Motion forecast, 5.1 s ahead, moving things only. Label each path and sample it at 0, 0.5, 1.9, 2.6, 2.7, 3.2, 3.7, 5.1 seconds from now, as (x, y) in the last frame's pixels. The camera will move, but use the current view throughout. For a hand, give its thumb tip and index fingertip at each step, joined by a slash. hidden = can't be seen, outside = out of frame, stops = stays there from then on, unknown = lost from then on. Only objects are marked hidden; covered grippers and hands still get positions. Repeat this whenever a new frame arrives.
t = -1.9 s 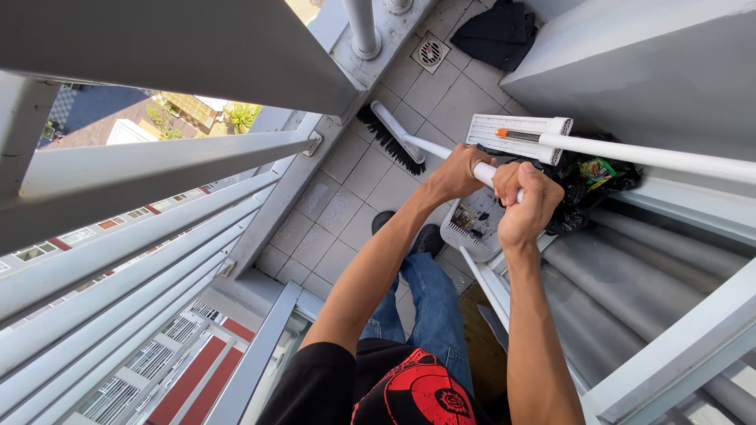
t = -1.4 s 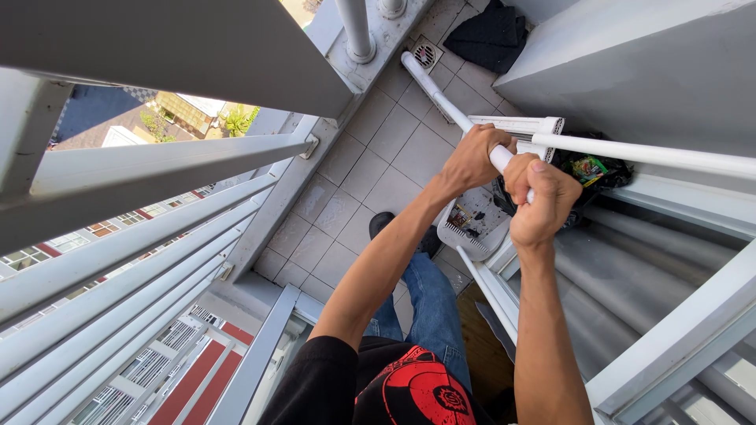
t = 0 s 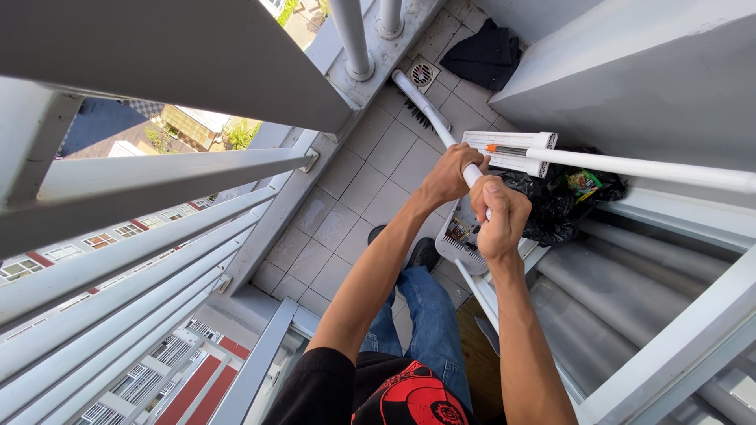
white long-handled scrub broom with black bristles: (448, 139) (424, 176) (442, 130) (424, 180) (423, 168) (438, 132) (436, 159) (435, 141)
left hand: (492, 163)/(477, 177) (492, 190)/(485, 187) (508, 155)/(486, 172) (492, 174)/(478, 185) (483, 167)/(469, 182) (488, 152)/(471, 167) (518, 169)/(498, 184) (476, 171)/(459, 184)
right hand: (494, 186)/(484, 215) (530, 161)/(530, 203) (508, 207)/(508, 228) (518, 176)/(519, 209) (501, 193)/(502, 222) (477, 207)/(483, 231) (543, 217)/(540, 243) (458, 229)/(461, 249)

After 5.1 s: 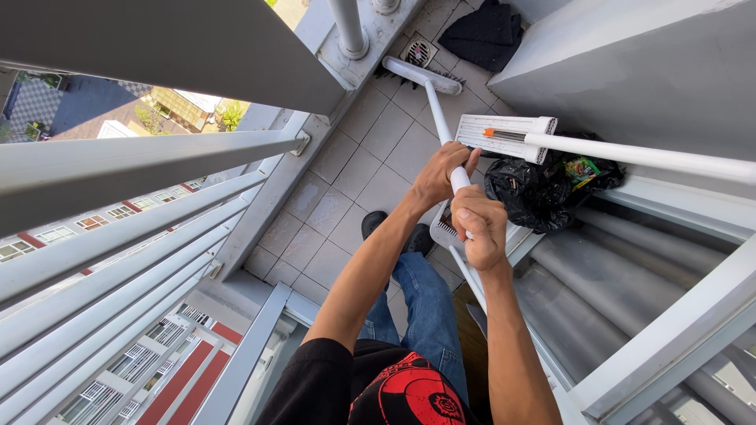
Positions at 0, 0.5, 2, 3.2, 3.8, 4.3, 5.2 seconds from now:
white long-handled scrub broom with black bristles: (441, 123) (435, 173) (459, 121) (422, 151) (447, 150) (424, 208) (433, 139)
left hand: (481, 156)/(462, 170) (521, 174)/(494, 193) (503, 154)/(481, 169) (473, 169)/(455, 180) (512, 177)/(485, 191) (485, 192)/(478, 197) (481, 163)/(463, 176)
right hand: (464, 211)/(467, 233) (554, 188)/(551, 226) (495, 213)/(490, 231) (469, 195)/(469, 220) (515, 219)/(512, 244) (501, 187)/(504, 221) (475, 209)/(475, 234)

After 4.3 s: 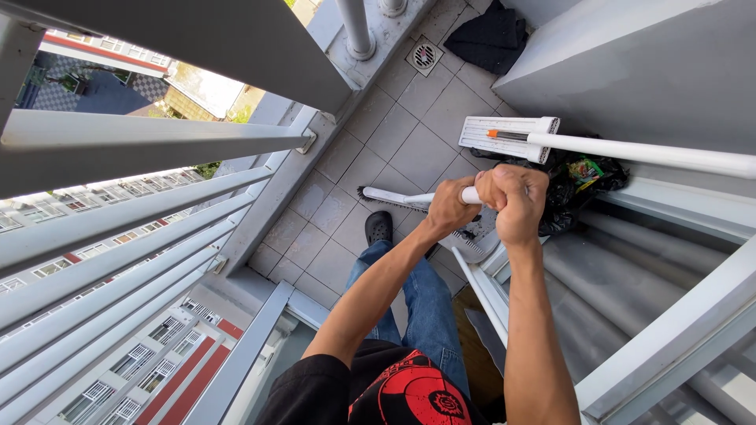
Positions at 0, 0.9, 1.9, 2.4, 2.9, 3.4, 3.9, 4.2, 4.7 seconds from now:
white long-handled scrub broom with black bristles: (428, 197) (436, 131) (419, 193) (413, 180) (436, 124) (429, 167) (417, 183) (420, 169) (446, 126)
left hand: (487, 184)/(480, 189) (483, 157)/(466, 170) (477, 191)/(470, 187) (463, 186)/(446, 198) (472, 159)/(454, 173) (500, 164)/(484, 184) (471, 189)/(456, 201) (470, 186)/(454, 196) (481, 167)/(466, 178)
right hand: (503, 171)/(506, 205) (477, 194)/(478, 219) (483, 159)/(492, 192) (452, 201)/(457, 225) (439, 205)/(450, 225) (509, 172)/(517, 206) (462, 197)/(461, 223) (461, 202)/(459, 224) (455, 208)/(459, 232)

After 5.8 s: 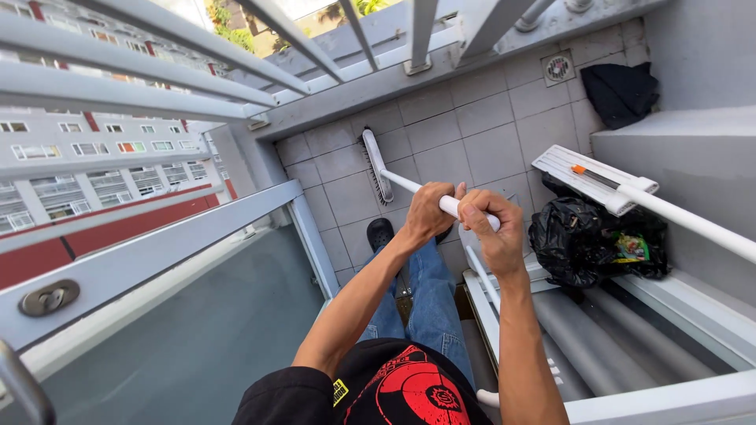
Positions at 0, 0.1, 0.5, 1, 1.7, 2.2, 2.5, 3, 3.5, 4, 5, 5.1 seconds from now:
white long-handled scrub broom with black bristles: (409, 184) (381, 186) (307, 195) (305, 192) (323, 199) (308, 198) (363, 190) (364, 194) (266, 201) stops
left hand: (467, 190)/(446, 206) (440, 188)/(425, 204) (368, 186)/(362, 201) (373, 189)/(367, 200) (393, 201)/(387, 216) (375, 201)/(369, 209) (436, 213)/(425, 213) (436, 210)/(428, 213) (334, 188)/(326, 195) (339, 195)/(327, 202) (351, 204)/(339, 213) (344, 197)/(333, 210)
right hand: (466, 207)/(468, 225) (436, 206)/(438, 225) (347, 209)/(366, 225) (355, 201)/(360, 218) (369, 231)/(387, 246) (346, 220)/(355, 235) (405, 228)/(410, 241) (393, 241)/(412, 256) (290, 219)/(306, 228) (286, 212)/(302, 228) (298, 231)/(317, 244) (296, 227)/(313, 237)

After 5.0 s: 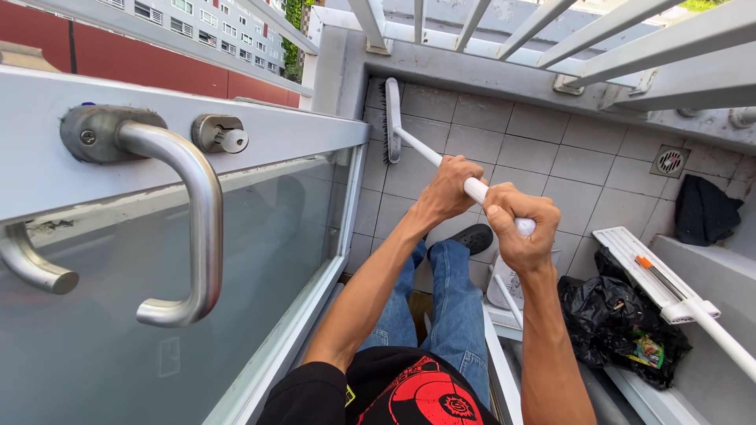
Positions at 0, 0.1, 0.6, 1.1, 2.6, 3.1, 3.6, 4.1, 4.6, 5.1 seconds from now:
white long-handled scrub broom with black bristles: (425, 151) (417, 145) (438, 150) (460, 158) (550, 199) (528, 191) (693, 218) (618, 207) (711, 212) outside
left hand: (488, 190)/(470, 192) (481, 178)/(462, 184) (490, 192)/(473, 187) (526, 207)/(507, 206) (581, 255)/(568, 249) (551, 242)/(540, 237) (682, 276)/(676, 267) (636, 257)/(627, 250) (670, 263)/(658, 249) (729, 273)/(693, 266)
right hand: (492, 206)/(502, 230) (484, 199)/(494, 218) (498, 194)/(498, 219) (549, 229)/(554, 255) (619, 284)/(618, 305) (607, 262)/(594, 279) (739, 299)/(734, 316) outside/(743, 307) (704, 277)/(715, 299) (737, 300)/(755, 325)

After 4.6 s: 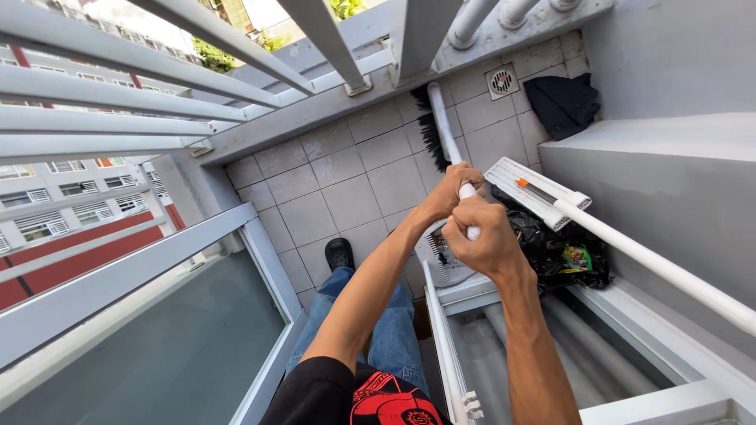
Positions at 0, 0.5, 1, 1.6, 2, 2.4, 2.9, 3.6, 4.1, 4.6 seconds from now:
white long-handled scrub broom with black bristles: (452, 151) (480, 145) (333, 248) (231, 309) (240, 307) (276, 282) (275, 272) (394, 230) (451, 206) (327, 251)
left hand: (483, 197)/(466, 192) (515, 183)/(490, 194) (402, 251)/(391, 251) (281, 307)/(278, 309) (293, 311)/(277, 291) (292, 331)/(275, 310) (282, 332)/(269, 317) (327, 320)/(322, 306) (310, 327)/(306, 315) (272, 338)/(269, 327)
right hand: (448, 222)/(467, 235) (470, 231)/(493, 244) (375, 291)/(394, 304) (244, 358)/(263, 362) (250, 358)/(254, 334) (311, 297)/(319, 277) (311, 285)/(318, 272) (457, 245)/(451, 229) (485, 225)/(486, 212) (367, 251)/(373, 230)

